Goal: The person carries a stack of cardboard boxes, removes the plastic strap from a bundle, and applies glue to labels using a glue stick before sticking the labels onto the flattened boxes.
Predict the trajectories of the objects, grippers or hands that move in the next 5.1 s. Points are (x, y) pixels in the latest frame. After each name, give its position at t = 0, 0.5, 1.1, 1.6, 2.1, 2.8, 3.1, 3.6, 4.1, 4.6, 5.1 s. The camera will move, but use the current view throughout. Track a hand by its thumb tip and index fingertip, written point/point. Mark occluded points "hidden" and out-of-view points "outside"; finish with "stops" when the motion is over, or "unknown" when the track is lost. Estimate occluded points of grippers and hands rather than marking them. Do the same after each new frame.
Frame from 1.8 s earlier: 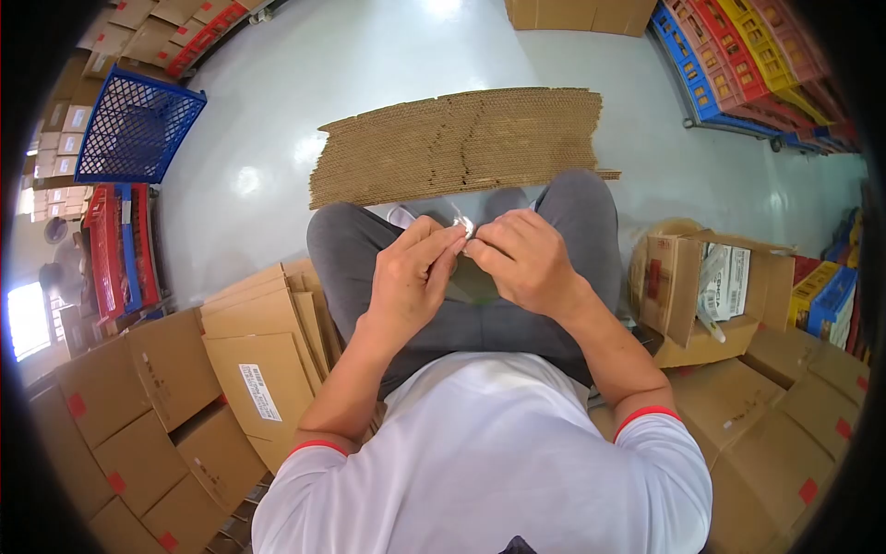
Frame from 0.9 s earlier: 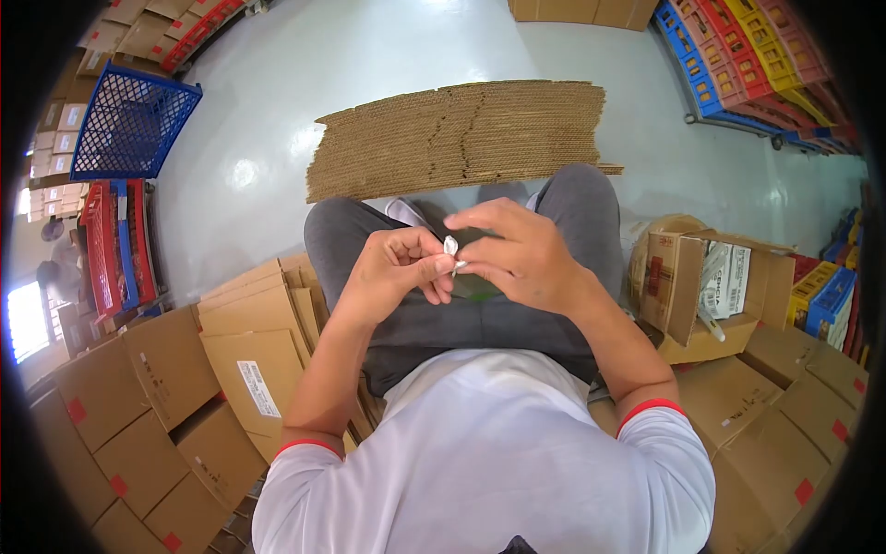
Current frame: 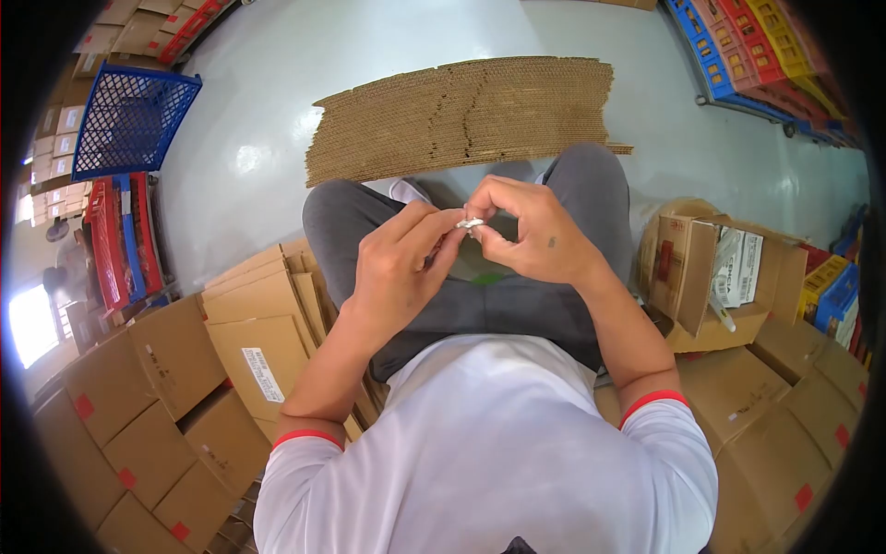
white plastic strap: (469, 223) (455, 238) (467, 223) (484, 304) (490, 288) (766, 254) hidden hidden hidden hidden hidden
stack of flattened cardboard boxes: (464, 91) (464, 91) (464, 91) (464, 91) (464, 91) (464, 91) (464, 91) (464, 91) (458, 81) (448, 47) (450, 53)
left hand: (454, 231)/(460, 213) (446, 243)/(450, 233) (459, 232)/(465, 216) (471, 315)/(452, 311) (497, 296)/(491, 281) (481, 267)/(486, 224) (475, 243)/(478, 201) (419, 100)/(404, 65) unknown
right hand: (480, 232)/(483, 223) (470, 240)/(466, 225) (475, 234)/(486, 221) (502, 308)/(513, 313) (507, 291)/(523, 293) (775, 271)/(767, 279) (751, 253)/(751, 260) (559, 92)/(567, 61) (476, 56)/(490, 34) (467, 19)/outside (475, 53)/(479, 10)

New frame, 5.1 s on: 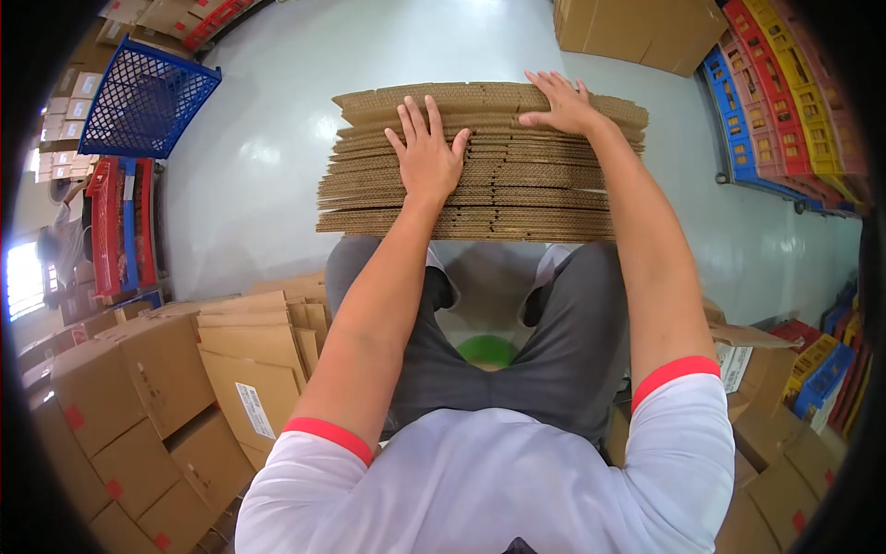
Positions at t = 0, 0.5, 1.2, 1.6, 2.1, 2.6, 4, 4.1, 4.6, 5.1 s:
stack of flattened cardboard boxes: (487, 114) (488, 108) (487, 114) (483, 110) (483, 116) (455, 14) (446, 182) (459, 181) (475, 256) (493, 289)
left hand: (464, 132)/(426, 102) (462, 139)/(436, 114) (464, 143)/(419, 121) (458, 156)/(438, 152) (446, 152)/(439, 164) (432, 162)/(419, 149) (213, 409)/(200, 332) (214, 395)/(206, 319) (217, 358)/(230, 328) (338, 351)/(272, 298)
right hand: (517, 126)/(528, 73) (516, 124)/(530, 68) (520, 151)/(529, 85) (499, 125)/(500, 63) (474, 134)/(471, 87) unknown

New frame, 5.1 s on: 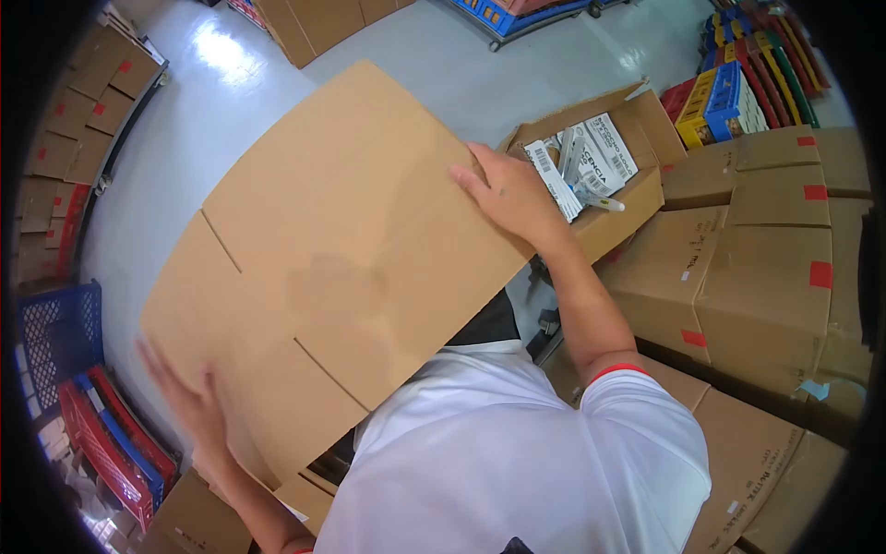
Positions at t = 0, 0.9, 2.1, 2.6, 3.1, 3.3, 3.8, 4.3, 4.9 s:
white printed biscuit label: (552, 180) (552, 180) (552, 180) (548, 177) (487, 206) (461, 260) (442, 241) (604, 163) (538, 167)
clear glue stick: (602, 202) (596, 177) (569, 143) (556, 152) (569, 166) (509, 191) (500, 205) (656, 122) (585, 145)
left hand: (197, 360)/(144, 344) (390, 327)/(377, 259) (381, 322)/(374, 262) (378, 323)/(372, 261) (482, 225)/(465, 161) (456, 200)/(470, 201) (436, 195)/(443, 205) (436, 209)/(443, 183) (433, 221)/(437, 149)
right hand: (461, 176)/(469, 158) (596, 175)/(606, 158) (543, 170)/(559, 168) (551, 169)/(564, 158) (529, 193)/(516, 143) (497, 195)/(452, 128) (500, 192)/(457, 157) (621, 133)/(621, 122) (559, 148)/(568, 136)

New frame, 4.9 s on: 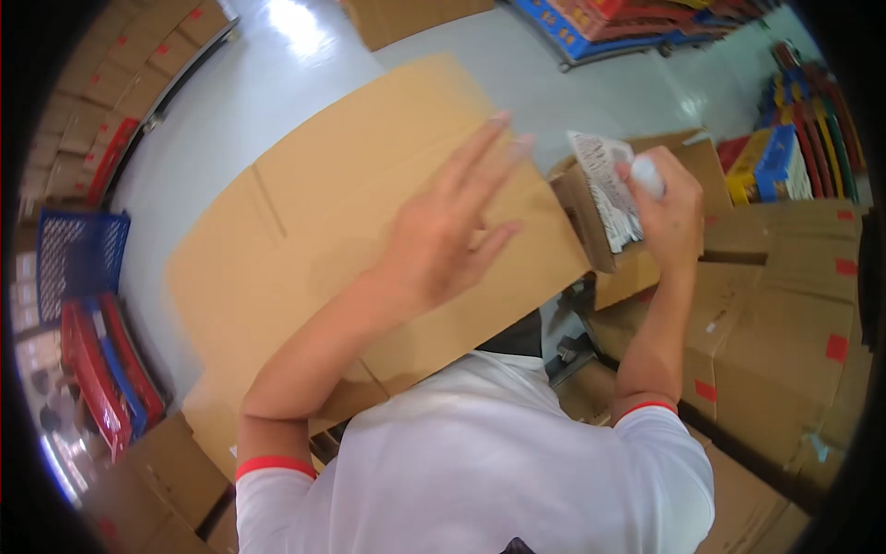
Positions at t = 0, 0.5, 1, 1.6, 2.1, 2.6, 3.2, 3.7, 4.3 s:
white printed biscuit label: (606, 187) (402, 217) (366, 217) (380, 221) (371, 226) (371, 225) hidden hidden hidden
clear glue stick: (647, 177) (546, 162) (429, 137) (447, 132) (405, 152) (409, 152) (411, 148) (413, 148) (407, 163)
left hand: (495, 218)/(515, 150) (363, 271)/(382, 250) (399, 285)/(385, 240) (466, 296)/(452, 232) stops
right hand: (622, 175)/(632, 166) (579, 125)/(526, 136) (429, 131)/(422, 124) (433, 132)/(433, 109) (404, 141)/(401, 135) (404, 148)/(405, 135) (408, 142)/(406, 130) (412, 139)/(408, 128) (400, 155)/(402, 141)

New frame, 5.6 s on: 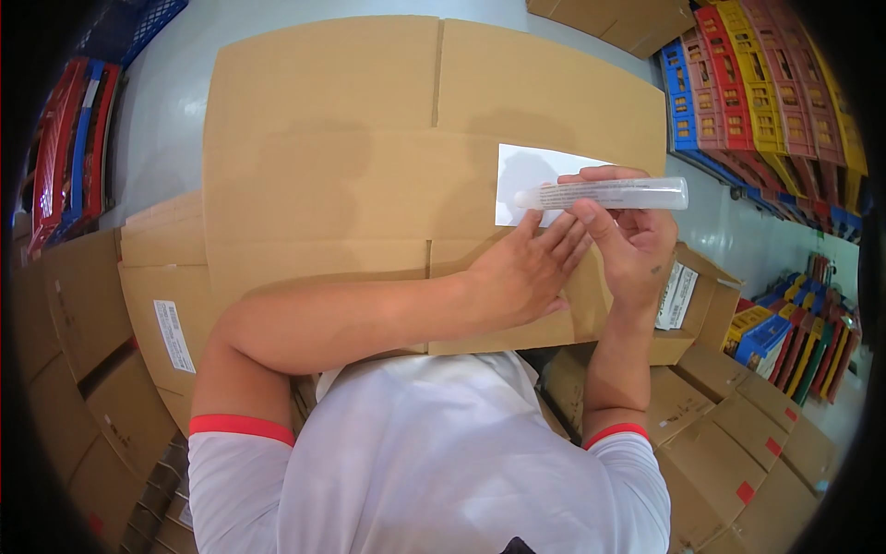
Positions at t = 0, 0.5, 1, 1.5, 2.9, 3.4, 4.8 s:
white printed biscuit label: (556, 187) (557, 184) (550, 184) (553, 188) (571, 189) stops
clear glue stick: (604, 195) (577, 210) (569, 139) (602, 176) (680, 182) (688, 231) (697, 221)
left hand: (566, 299)/(572, 242) (559, 302)/(567, 245) (564, 303)/(575, 242) (567, 301)/(581, 239) (568, 274)/(593, 217) (543, 184)/(556, 179) (533, 189)/(551, 180)
right hand: (578, 202)/(584, 178) (541, 222)/(549, 203) (539, 155)/(538, 142) (551, 196)/(559, 178) (664, 180)/(669, 170) (666, 229)/(670, 221) (686, 213)/(688, 204)

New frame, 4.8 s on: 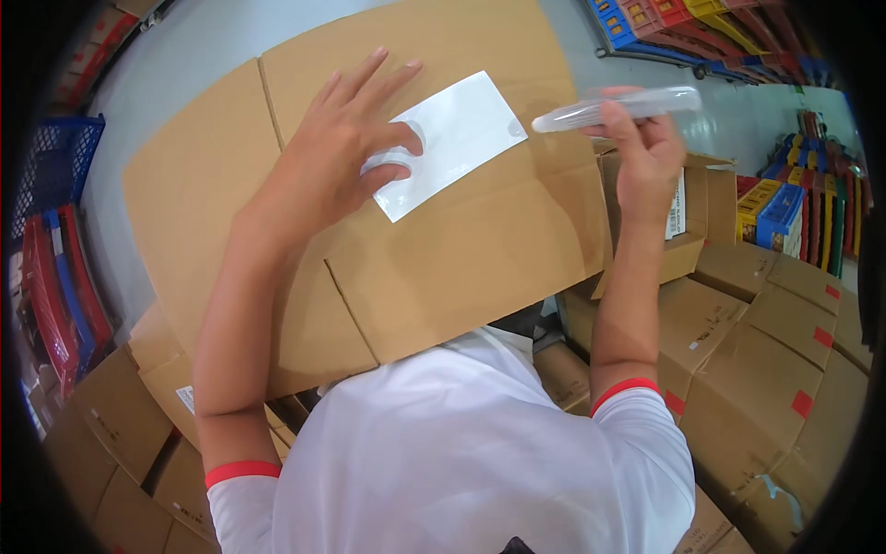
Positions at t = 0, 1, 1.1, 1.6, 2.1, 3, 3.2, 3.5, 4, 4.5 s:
white printed biscuit label: (443, 144) (205, 11) (192, 17) (218, 94) (454, 147) (449, 151) stops
clear glue stick: (617, 109) (466, 122) (446, 121) (510, 90) (564, 108) (548, 111) (537, 100) (485, 116) (564, 126) (541, 153)
left hand: (395, 167)/(405, 149) (168, 56)/(151, 26) (131, 77)/(126, 38) (84, 170)/(108, 80) (374, 166)/(357, 167) (374, 168)/(368, 108) (374, 184)/(384, 129) (362, 172)/(355, 114) (349, 179)/(344, 118) (386, 296)/(362, 204)
right hand: (595, 106)/(599, 94) (428, 94)/(422, 96) (405, 84)/(392, 93) (450, 54)/(439, 69) (542, 120)/(546, 117) (534, 117)/(548, 105) (532, 116)/(542, 98) (478, 137)/(483, 119) (536, 115)/(547, 113) (531, 135)/(530, 119)

